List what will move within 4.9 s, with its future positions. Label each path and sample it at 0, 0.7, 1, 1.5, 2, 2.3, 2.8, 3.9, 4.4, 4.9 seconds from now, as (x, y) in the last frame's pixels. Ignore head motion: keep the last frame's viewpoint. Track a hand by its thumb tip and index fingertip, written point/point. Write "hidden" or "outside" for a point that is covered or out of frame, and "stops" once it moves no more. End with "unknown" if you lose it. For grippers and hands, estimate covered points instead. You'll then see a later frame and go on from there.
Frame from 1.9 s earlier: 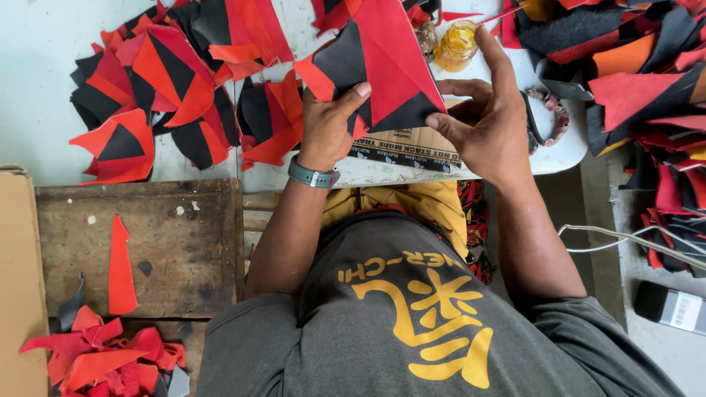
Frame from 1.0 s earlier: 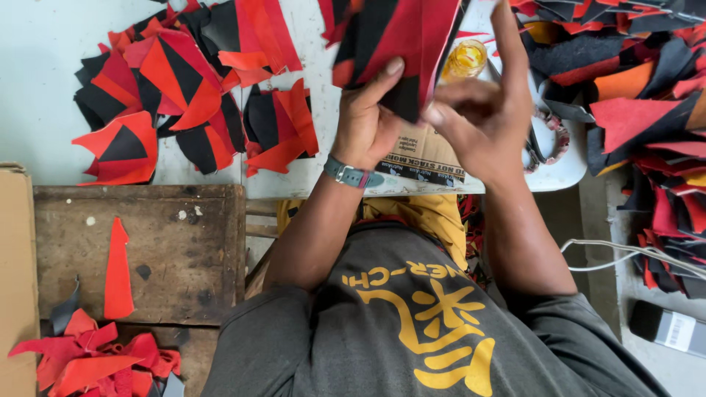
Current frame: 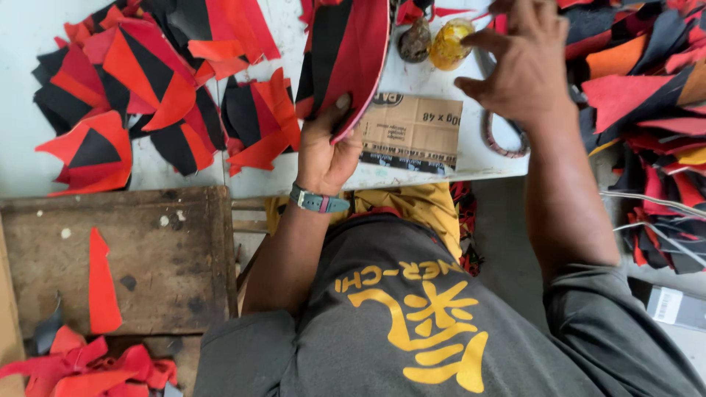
red and black leather panels with triangular patches: (345, 57) (372, 54) (397, 59) (392, 64) (376, 64) (373, 63) (369, 62) (384, 68) (389, 70) (377, 71)
left hand: (337, 100)/(341, 99) (363, 94)/(363, 95) (377, 98)/(383, 97) (378, 96)/(386, 95) (373, 90)/(378, 87) (365, 94)/(375, 92) (362, 94)/(375, 89) (369, 105)/(380, 103) (372, 108)/(377, 101) (372, 104)/(379, 92)
right hand: (464, 83)/(465, 48) (468, 93)/(472, 53) (447, 114)/(452, 53) (426, 163)/(422, 105) (399, 177)/(395, 140) (405, 153)/(401, 110) (410, 154)/(400, 123) (427, 131)/(424, 91) (430, 146)/(433, 86) (418, 163)/(414, 110)

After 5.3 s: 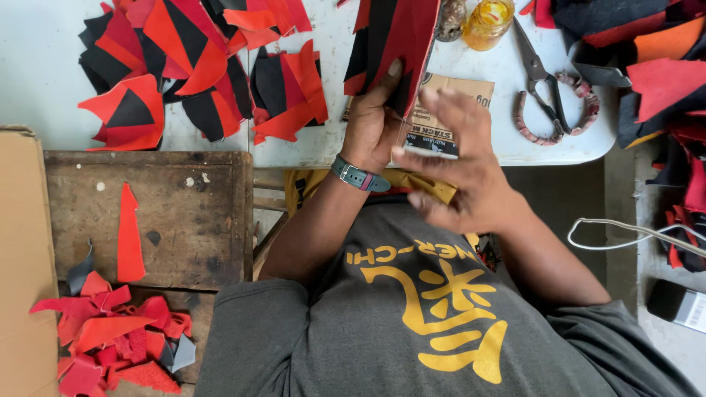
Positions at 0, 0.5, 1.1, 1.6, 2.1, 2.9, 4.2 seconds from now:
red and black leather panels with triangular patches: (395, 35) (396, 35) (398, 38) (414, 54) (419, 62) (393, 58) (410, 64)
left hand: (391, 68)/(407, 62) (391, 76)/(400, 66) (393, 85)/(399, 68) (389, 97)/(400, 92) (387, 105)/(402, 103) (387, 104)/(383, 74) (380, 105)/(393, 100)
right hand: (416, 194)/(401, 152) (437, 107)/(442, 51) (449, 126)/(452, 61) (469, 96)/(474, 21) (485, 92)/(490, 9) (491, 82)/(493, 21) (478, 93)/(481, 24)

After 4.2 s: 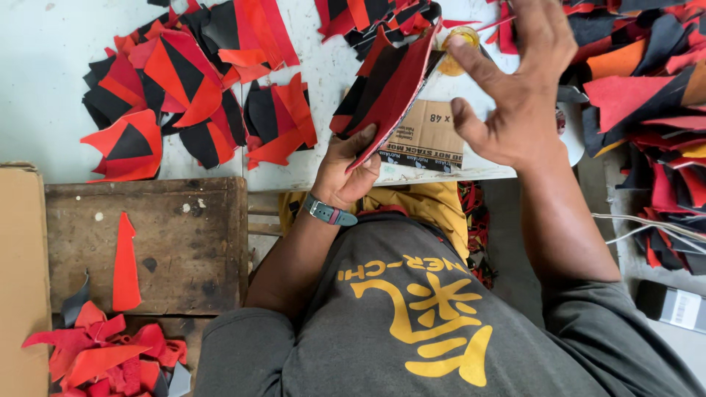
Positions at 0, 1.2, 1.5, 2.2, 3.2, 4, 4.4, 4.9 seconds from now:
red and black leather panels with triangular patches: (389, 90) (324, 83) (217, 86) (81, 102) (283, 95) (294, 98) stops
orange, red and black striped leather panels: (355, 13) (355, 13) (355, 13) (355, 13) (355, 13) (355, 13) (355, 13) outside
left hand: (364, 129)/(376, 123) (342, 110)/(333, 102) (241, 106)/(237, 104) (97, 122)/(96, 109) (292, 115)/(284, 106) (281, 139)/(268, 135) (345, 1)/outside (378, 32)/outside
right hand: (449, 113)/(446, 54) (456, 144)/(487, 83) (427, 135)/(454, 78) (399, 146)/(415, 86) (404, 146)/(422, 86) (314, 109)/(307, 50) (374, 54)/outside outside

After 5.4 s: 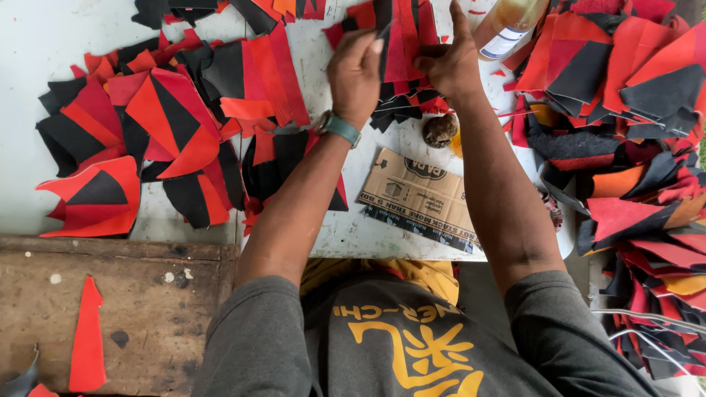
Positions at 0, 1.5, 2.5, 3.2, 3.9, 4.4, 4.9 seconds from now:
orange, red and black striped leather panels: (388, 39) (384, 40) (437, 217) (419, 253) (433, 267) (427, 320) (415, 334)
left hand: (379, 44)/(377, 35) (409, 78)/(407, 58) (407, 181)/(411, 158) (404, 220)/(399, 205) (410, 225)/(416, 217) (422, 271)/(431, 259) (422, 292)/(428, 277)
right hand: (417, 63)/outside (413, 46)/(439, 10) (460, 208)/(534, 129) (484, 172)/(492, 146) (548, 311)/(523, 250) (510, 368)/(473, 281) (478, 351)/(453, 282)

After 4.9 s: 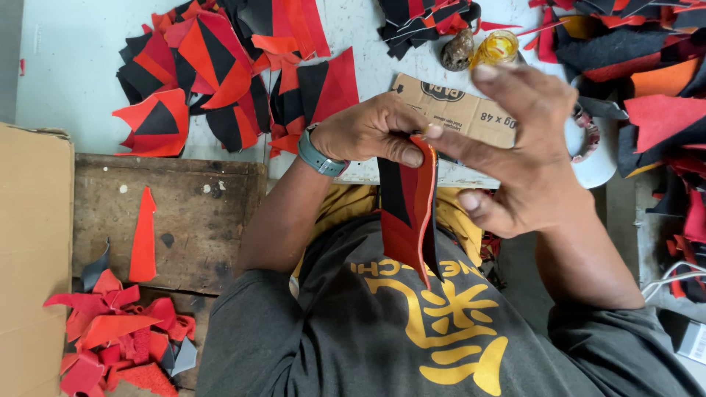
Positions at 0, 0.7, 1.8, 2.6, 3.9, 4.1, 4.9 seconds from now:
orange, red and black striped leather panels: (410, 204) (410, 198) (427, 186) (413, 185) (397, 156) (400, 137) (384, 84)
left hand: (418, 164)/(428, 158) (409, 158)/(413, 150) (417, 151)/(429, 140) (412, 150)/(422, 138) (400, 119)/(387, 114) (412, 101)/(407, 92) (384, 103)/(385, 81)
right hand: (462, 191)/(439, 128) (474, 207)/(447, 152) (454, 171)/(498, 46) (468, 235)/(447, 171) (456, 132)/(495, 50) (436, 158)/(494, 66) (510, 85)/(529, 32)

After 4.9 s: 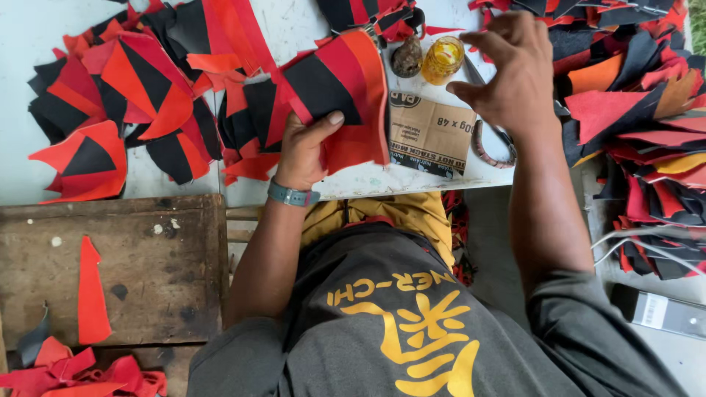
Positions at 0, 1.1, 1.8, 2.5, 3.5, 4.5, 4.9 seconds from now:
orange, red and black striped leather panels: (336, 99) (375, 84) (374, 87) (369, 79) (379, 117) (365, 127) (358, 122)
left hand: (339, 118)/(337, 96) (368, 98)/(361, 91) (370, 95)/(364, 88) (371, 88)/(366, 83) (369, 128)/(359, 115) (359, 137)/(364, 106) (355, 136)/(357, 97)
right hand: (459, 90)/(472, 39) (436, 151)/(502, 64) (420, 145)/(458, 65) (411, 145)/(484, 53) (389, 168)/(419, 113) (450, 178)/(427, 121) (432, 194)/(420, 140)

